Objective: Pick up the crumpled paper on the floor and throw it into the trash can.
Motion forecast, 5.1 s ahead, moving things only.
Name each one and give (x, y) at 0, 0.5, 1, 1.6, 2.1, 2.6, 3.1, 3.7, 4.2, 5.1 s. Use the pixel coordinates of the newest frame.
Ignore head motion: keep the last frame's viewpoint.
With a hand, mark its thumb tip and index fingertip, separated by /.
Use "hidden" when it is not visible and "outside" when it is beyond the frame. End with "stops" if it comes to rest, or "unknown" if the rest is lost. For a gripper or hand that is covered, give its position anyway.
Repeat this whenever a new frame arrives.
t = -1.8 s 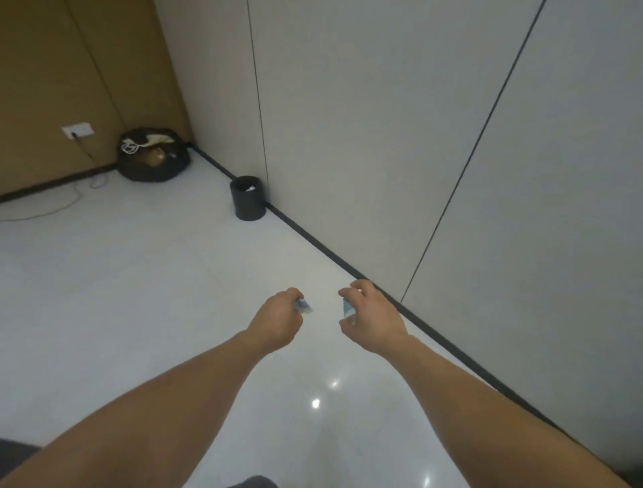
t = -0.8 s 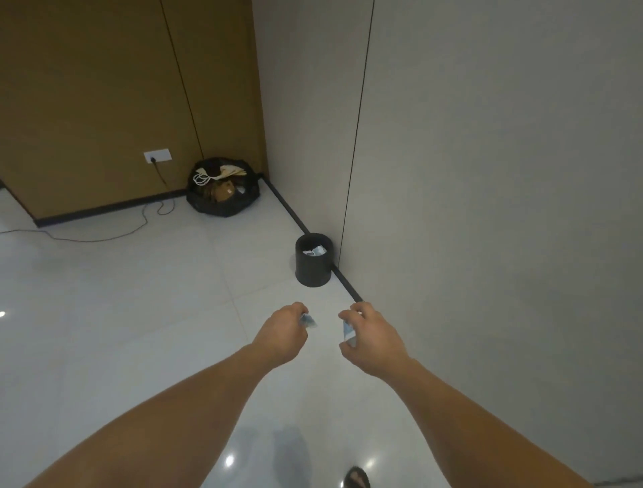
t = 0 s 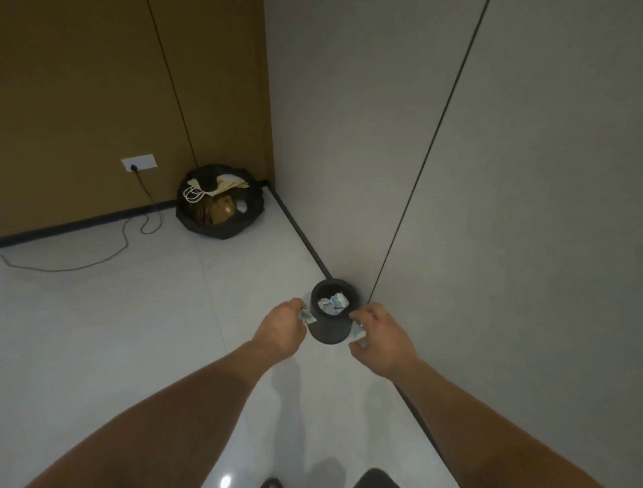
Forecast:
crumpled blue-white paper cup: (306, 317) (321, 258) (326, 275) (324, 288) hidden hidden hidden hidden hidden hidden
crumpled blue-white paper cup: (359, 333) (350, 271) (339, 289) (339, 298) hidden hidden hidden hidden hidden hidden
left hand: (296, 317)/(303, 307) (318, 258)/(320, 254) (322, 276)/(325, 274) (323, 291)/(323, 283) (340, 247)/(344, 236) (378, 258)/(395, 247) outside unknown
right hand: (352, 342)/(350, 312) (345, 275)/(346, 260) (334, 291)/(337, 283) (338, 299)/(347, 290) (352, 263)/(369, 256) (385, 278)/(419, 275) outside unknown

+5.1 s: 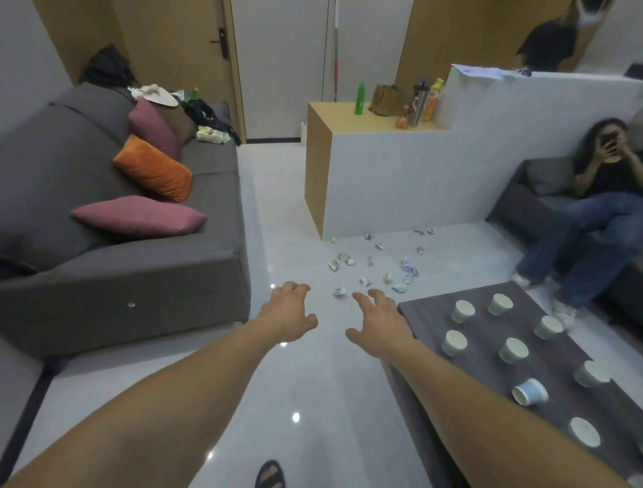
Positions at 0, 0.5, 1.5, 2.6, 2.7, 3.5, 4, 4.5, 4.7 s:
crumpled blue-white paper cup: (340, 293) (340, 293) (340, 293) (340, 284) (343, 279) (338, 284) (319, 228) (282, 187) (272, 192)
crumpled blue-white paper cup: (365, 282) (365, 282) (365, 282) (365, 282) (365, 282) (358, 280) (342, 224) (303, 178) (288, 178)
left hand: (315, 315)/(306, 283) (325, 227)/(320, 210) (338, 193)/(333, 191) (342, 273)/(337, 274) (345, 269)/(343, 270) (339, 274)/(338, 276) (319, 218)/(318, 220) (284, 178)/(281, 180) (271, 182)/(268, 185)
right hand: (348, 327)/(357, 291) (347, 241)/(354, 220) (351, 205)/(355, 198) (341, 281)/(343, 277) (342, 276)/(344, 270) (356, 281)/(357, 277) (339, 226)/(339, 222) (303, 182)/(298, 176) (288, 182)/(280, 176)

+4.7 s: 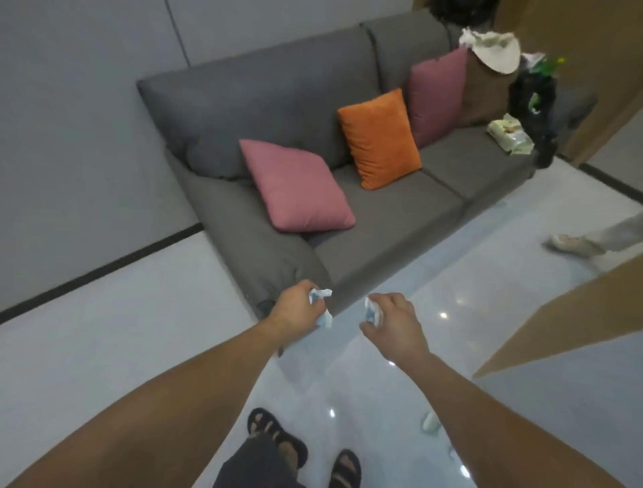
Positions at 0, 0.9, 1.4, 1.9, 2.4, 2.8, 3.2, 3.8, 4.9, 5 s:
crumpled blue-white paper cup: (321, 306) outside outside outside hidden hidden hidden hidden outside outside
crumpled blue-white paper cup: (373, 312) outside outside outside hidden hidden hidden outside hidden hidden
left hand: (319, 299)/(318, 295) outside outside outside unknown
right hand: (362, 320)/(370, 295) outside outside outside outside unknown

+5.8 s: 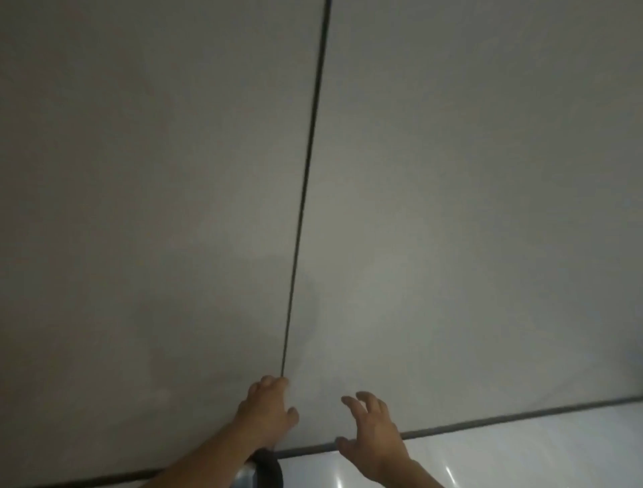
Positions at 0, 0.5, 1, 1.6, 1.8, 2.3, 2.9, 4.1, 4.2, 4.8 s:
left hand: (299, 403)/(287, 373) (491, 448)/(474, 399) outside outside outside outside outside unknown
right hand: (334, 435)/(342, 389) outside/(558, 462) outside outside outside outside outside unknown

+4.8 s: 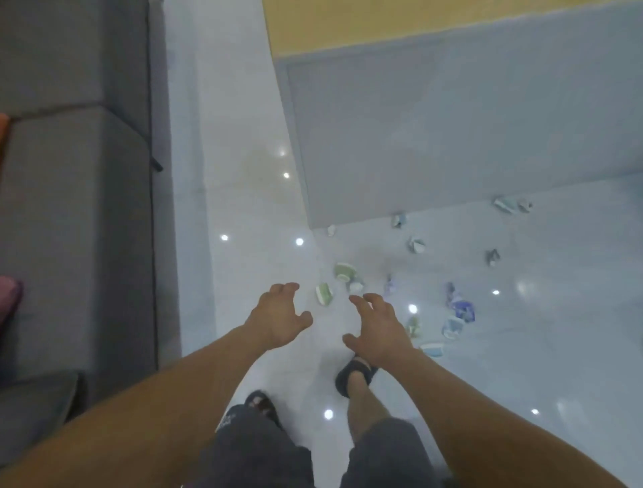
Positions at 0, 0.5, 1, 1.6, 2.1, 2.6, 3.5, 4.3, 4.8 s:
crushed green-white paper cup: (323, 294) (323, 294) (321, 296) (310, 296) (289, 271) (181, 290) outside hidden hidden
crushed green-white paper cup: (345, 272) (345, 272) (345, 272) (341, 273) (316, 269) (229, 280) outside hidden hidden
left hand: (309, 312)/(294, 283) (311, 296)/(302, 283) (314, 298)/(304, 292) (308, 295)/(304, 292) (286, 271)/(284, 268) (174, 294)/(172, 293) outside unknown
right hand: (343, 334)/(352, 294) (331, 303)/(327, 279) (320, 308)/(323, 286) (341, 283)/(340, 261) (313, 277)/(313, 256) (226, 293)/(219, 257) outside unknown

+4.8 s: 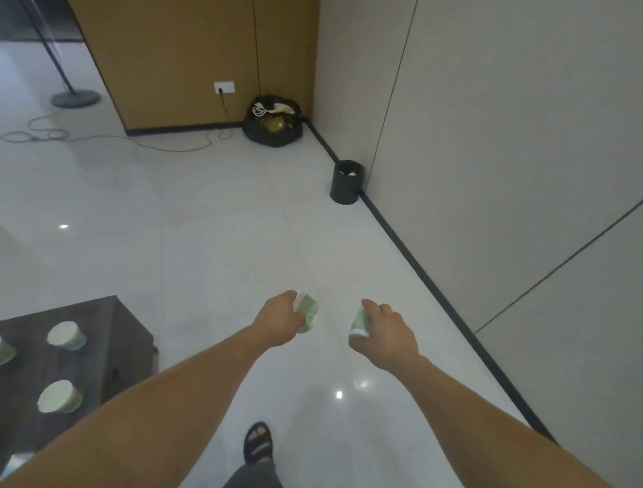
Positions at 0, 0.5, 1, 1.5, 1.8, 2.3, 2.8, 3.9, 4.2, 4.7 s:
crushed green-white paper cup: (305, 311) (294, 209) (315, 148) (328, 112) (336, 98) (348, 90) (347, 124) (349, 125) hidden hidden
crushed green-white paper cup: (360, 324) (334, 225) (346, 158) (350, 118) (355, 106) (362, 97) (356, 132) (354, 155) (354, 155) hidden
left hand: (299, 312)/(298, 307) (289, 210)/(289, 208) (310, 147)/(309, 145) (325, 110)/(324, 109) (335, 98)/(333, 97) (346, 90)/(344, 91) (347, 123)/(344, 125) (351, 122)/(350, 120) (358, 100)/(361, 99) (382, 99)/(395, 100)
right hand: (352, 332)/(364, 297) (326, 229)/(339, 209) (341, 160)/(350, 147) (345, 120)/(354, 110) (350, 107)/(358, 99) (360, 97)/(365, 91) (352, 129)/(358, 128) (357, 125)/(365, 123) (362, 105)/(375, 104) (383, 102)/(400, 104)

